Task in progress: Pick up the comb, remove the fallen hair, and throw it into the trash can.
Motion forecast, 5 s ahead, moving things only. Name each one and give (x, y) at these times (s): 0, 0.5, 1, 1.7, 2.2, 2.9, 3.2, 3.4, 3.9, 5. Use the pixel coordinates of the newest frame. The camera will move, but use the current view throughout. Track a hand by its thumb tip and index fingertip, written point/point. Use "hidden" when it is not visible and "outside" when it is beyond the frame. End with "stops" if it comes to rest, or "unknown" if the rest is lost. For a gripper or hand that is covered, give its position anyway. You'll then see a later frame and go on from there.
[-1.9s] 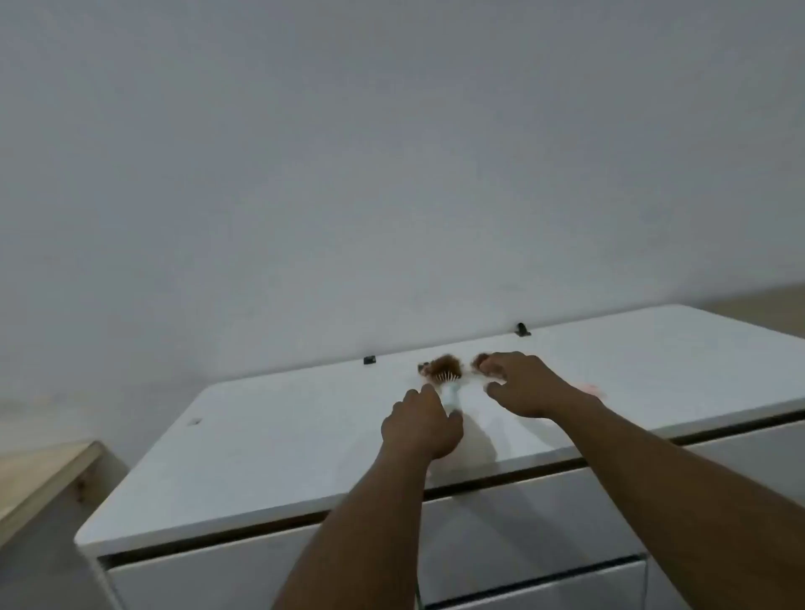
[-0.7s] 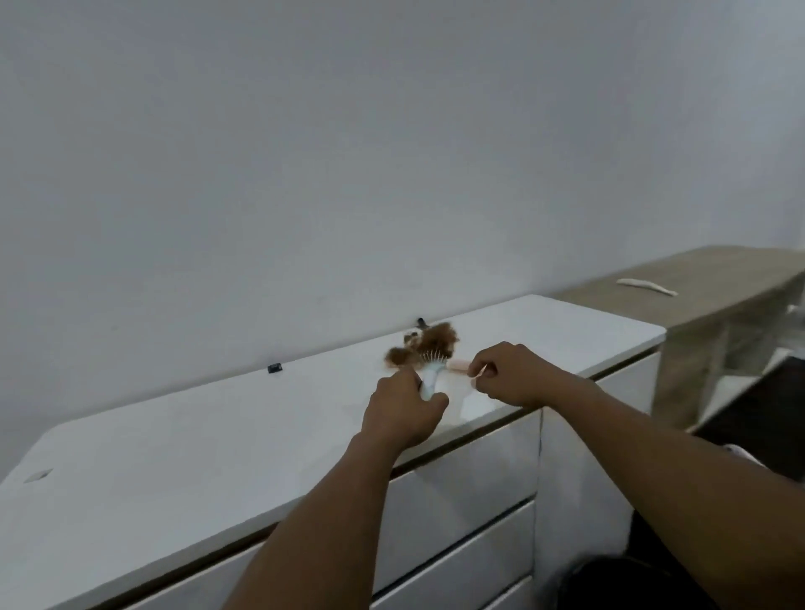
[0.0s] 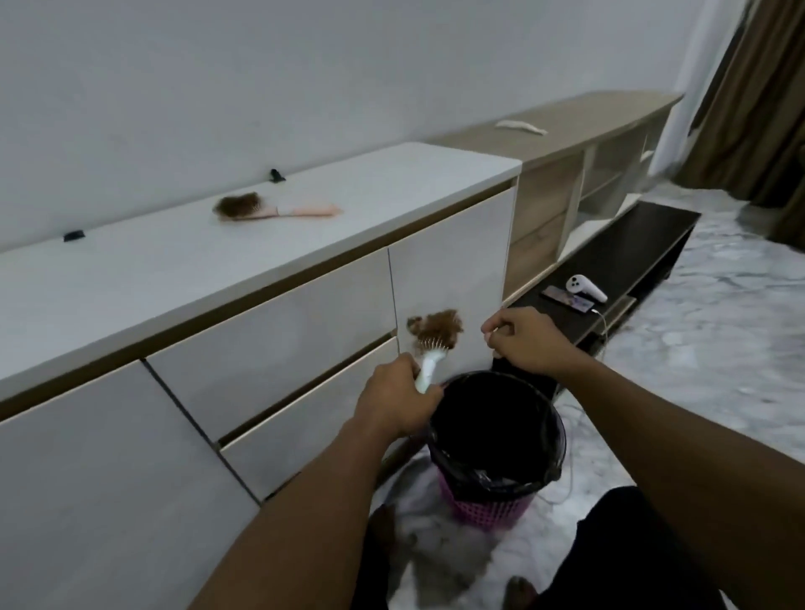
light blue hairbrush: (430, 361) (470, 409) (469, 415) (467, 422) (470, 424) (467, 423) stops
clump of brown hair: (436, 327) (477, 381) (478, 387) (487, 398) (485, 399) (481, 399) (487, 398) (500, 389) (493, 398) hidden
left hand: (441, 385)/(421, 381) (471, 430)/(457, 425) (466, 433)/(458, 426) (465, 434)/(457, 429) (467, 435)/(459, 430) (464, 434)/(458, 427) (462, 434)/(456, 428) (460, 432)/(454, 426) (460, 434)/(455, 424) (454, 430)/(450, 420)
right hand: (491, 337)/(484, 338) (497, 391)/(499, 388) (487, 398)/(493, 406) (515, 404)/(513, 402) (492, 409)/(496, 407) (473, 419)/(481, 400) (494, 411)/(491, 408) (506, 402)/(504, 399) (476, 409)/(485, 392) (474, 410)/(487, 406)

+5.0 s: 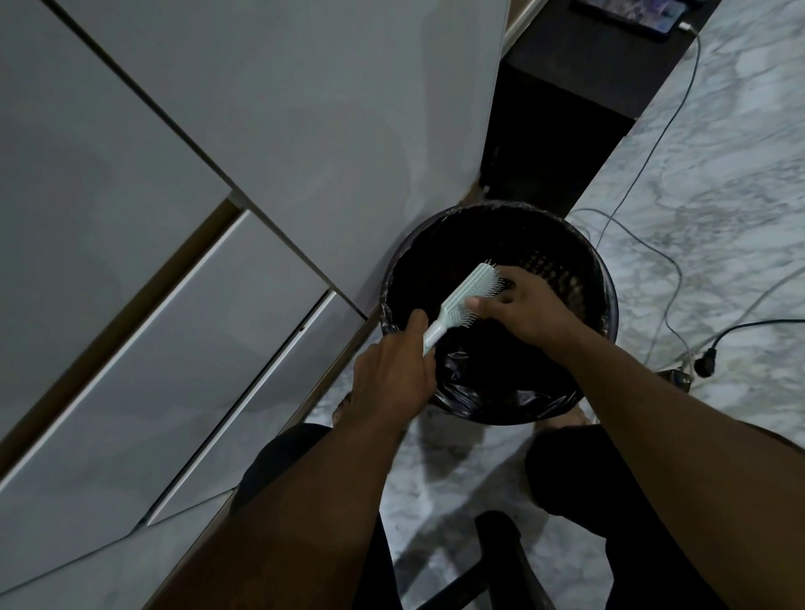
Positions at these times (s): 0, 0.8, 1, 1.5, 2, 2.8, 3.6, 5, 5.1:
light blue hairbrush: (443, 323) (417, 313) (421, 313) (441, 321) (440, 322) (448, 324) (445, 325) (414, 285) (402, 265)
left hand: (432, 344)/(423, 327) (407, 339)/(395, 322) (416, 337)/(403, 320) (436, 341)/(425, 329) (439, 344)/(425, 335) (446, 345)/(433, 340) (446, 343)/(431, 340) (417, 301)/(400, 319) (408, 282)/(388, 302)
right hand: (464, 301)/(484, 277) (509, 289)/(516, 294) (479, 292)/(495, 284) (479, 282)/(484, 305) (456, 300)/(461, 283) (476, 274)/(493, 265) (452, 297)/(482, 258) (488, 258)/(485, 242) (481, 235)/(473, 212)

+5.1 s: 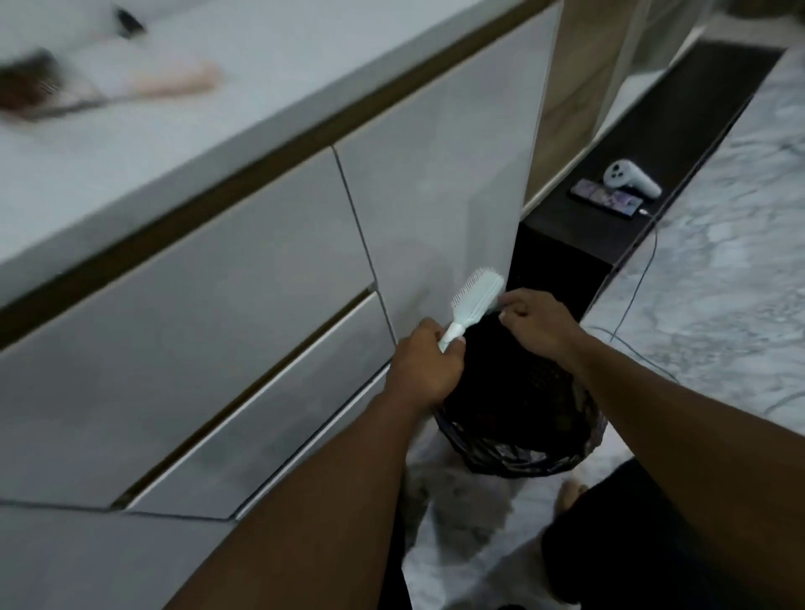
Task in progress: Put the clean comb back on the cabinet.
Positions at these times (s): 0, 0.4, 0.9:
light blue hairbrush: (458, 326) (315, 238) outside
left hand: (461, 335)/(448, 347) (321, 257)/(306, 281) outside
right hand: (503, 318)/(499, 306) (395, 208)/(398, 165) outside

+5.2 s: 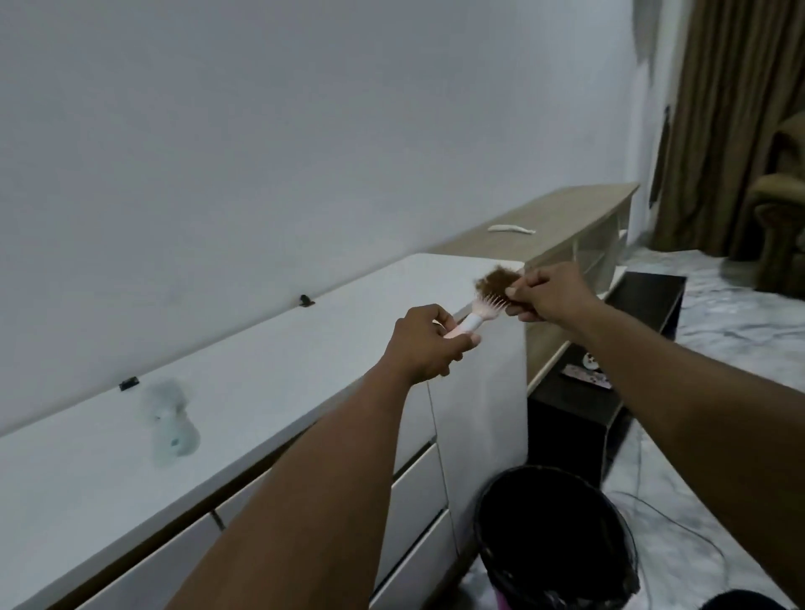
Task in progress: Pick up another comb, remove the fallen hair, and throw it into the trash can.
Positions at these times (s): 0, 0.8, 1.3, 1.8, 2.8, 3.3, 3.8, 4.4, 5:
pink hairbrush: (472, 322) (513, 520) (512, 561) (517, 565) (514, 560) (513, 552) (517, 552) (512, 551) (506, 550)
clump of brown hair: (498, 283) (519, 494) (522, 533) (529, 530) (546, 521) hidden hidden hidden hidden
left hand: (478, 338)/(452, 337) (515, 514)/(509, 549) (516, 557)/(508, 578) (521, 558)/(510, 577) (517, 556)/(502, 565) (516, 551)/(502, 560) (521, 551)/(506, 557) (515, 551)/(500, 557) (509, 548)/(495, 557)
right hand: (510, 294)/(514, 295) (534, 496)/(533, 498) (536, 528)/(543, 527) (541, 533)/(543, 534) (559, 516)/(556, 515) (538, 525)/(539, 514) (534, 516)/(540, 541) (531, 529)/(534, 541) (550, 529)/(558, 523)

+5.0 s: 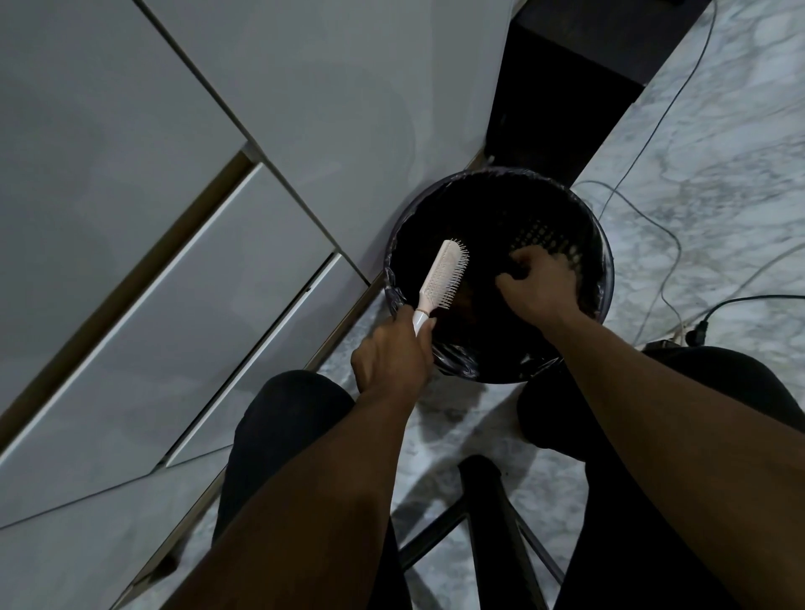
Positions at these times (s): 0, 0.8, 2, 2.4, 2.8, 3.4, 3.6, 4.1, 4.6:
pink hairbrush: (425, 307) (448, 314) (437, 302) (419, 306) (410, 304) (433, 302) (433, 301) (437, 310) (443, 313)
left hand: (429, 315)/(408, 320) (451, 330)/(428, 335) (445, 311)/(425, 324) (427, 313)/(405, 317) (417, 311)/(394, 314) (441, 310)/(420, 320) (439, 310)/(418, 319) (442, 314)/(423, 327) (448, 318)/(427, 334)
right hand: (497, 276)/(511, 261) (480, 263)/(485, 271) (463, 289)/(463, 293) (480, 262)/(472, 274) (531, 245)/(522, 268) (456, 265)/(457, 285) (466, 264)/(474, 281) (452, 277)/(462, 259) (489, 248)/(485, 268)

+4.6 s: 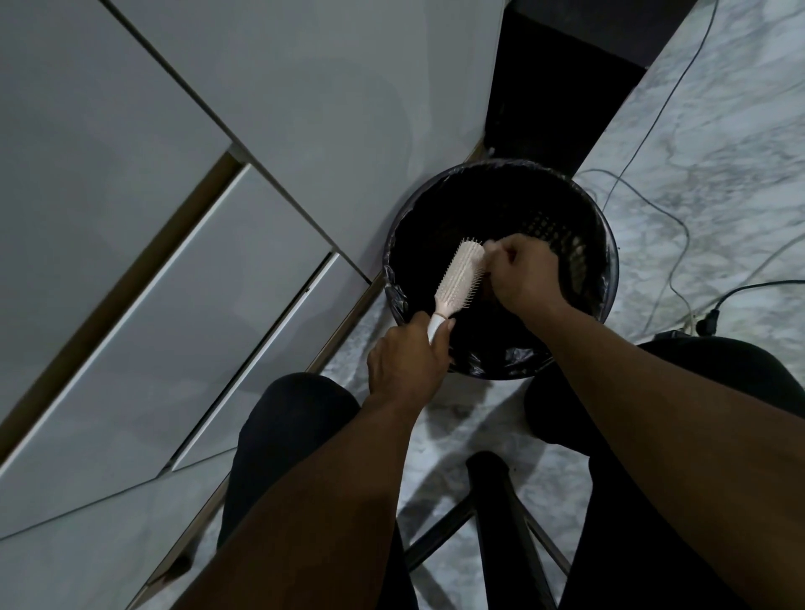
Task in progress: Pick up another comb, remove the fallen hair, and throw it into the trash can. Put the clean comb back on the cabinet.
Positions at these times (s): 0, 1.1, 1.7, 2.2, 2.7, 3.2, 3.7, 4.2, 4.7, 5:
pink hairbrush: (443, 311) (422, 308) (448, 310) (439, 286) (448, 248) (373, 156) hidden hidden hidden hidden
left hand: (448, 316)/(428, 332) (430, 313)/(411, 320) (457, 314)/(438, 330) (446, 292)/(429, 317) (457, 252)/(428, 283) (402, 159)/(335, 298) unknown
right hand: (488, 242)/(485, 263) (526, 225)/(527, 260) (465, 233)/(474, 241) (449, 244)/(468, 211) (545, 130)/(526, 165) outside unknown

